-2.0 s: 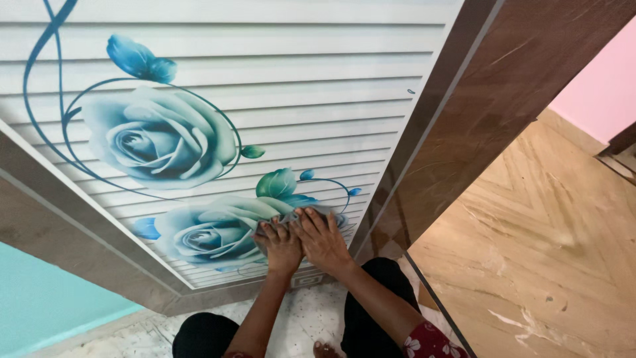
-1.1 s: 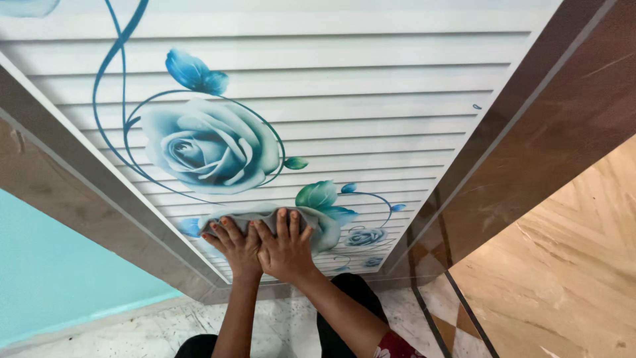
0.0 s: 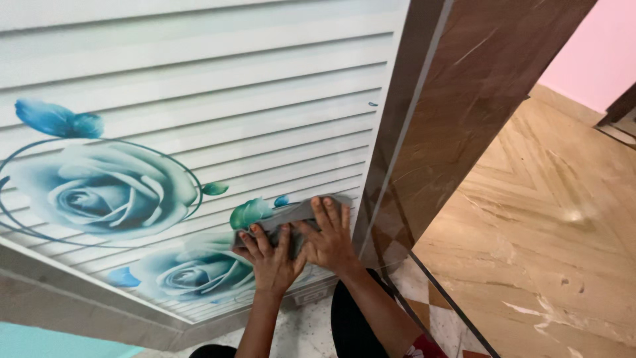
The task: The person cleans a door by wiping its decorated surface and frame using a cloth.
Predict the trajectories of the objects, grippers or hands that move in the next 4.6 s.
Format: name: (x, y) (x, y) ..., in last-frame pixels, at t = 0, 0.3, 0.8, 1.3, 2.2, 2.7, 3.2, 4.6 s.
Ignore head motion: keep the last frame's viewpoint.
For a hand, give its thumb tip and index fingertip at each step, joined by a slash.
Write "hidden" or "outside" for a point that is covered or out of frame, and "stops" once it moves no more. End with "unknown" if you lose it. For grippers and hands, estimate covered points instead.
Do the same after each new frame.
grey cleaning cloth: (293, 221) (284, 208) (229, 166) (493, 14) outside outside outside (303, 206)
left hand: (307, 248)/(285, 226) (274, 237)/(248, 212) (212, 279)/(143, 253) (187, 219)/(139, 194) (195, 226)/(152, 202) (190, 225)/(142, 202) stops
right hand: (303, 233)/(291, 219) (292, 233)/(298, 201) (208, 192)/(180, 151) (458, 12)/outside outside outside outside (283, 230)/(277, 200)

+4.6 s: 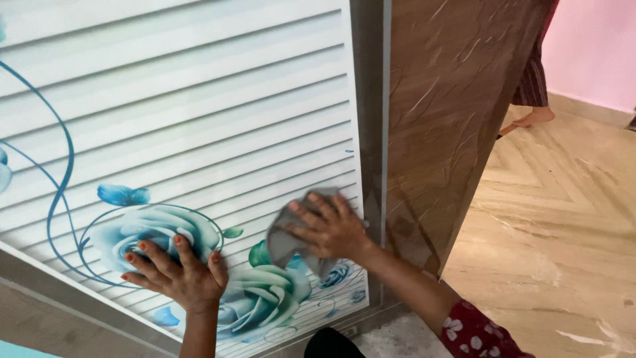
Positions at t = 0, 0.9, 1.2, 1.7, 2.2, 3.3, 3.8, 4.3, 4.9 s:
grey cleaning cloth: (306, 229) (365, 244) (268, 304) (353, 266) (395, 93) (113, 97) (280, 77) (413, 61) (414, 107)
left hand: (214, 253)/(177, 237) (219, 246)/(182, 231) (212, 249)/(175, 232) (213, 250)/(177, 232) (213, 246)/(178, 228) (206, 253)/(167, 235) (199, 254)/(158, 240) (224, 273)/(194, 262) (234, 274)/(205, 263)
right hand: (292, 251)/(282, 225) (361, 231)/(397, 235) (268, 303)/(262, 285) (345, 272)/(340, 250) (366, 88)/(424, 59) (120, 91)/(68, 49) unknown

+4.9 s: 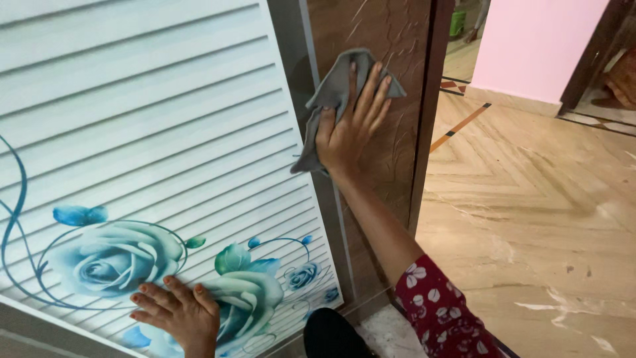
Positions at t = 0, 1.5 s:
grey cleaning cloth: (343, 104) (269, 266)
left hand: (197, 285)/(163, 277) (264, 294)/(223, 287)
right hand: (333, 100)/(355, 64) (262, 273)/(258, 253)

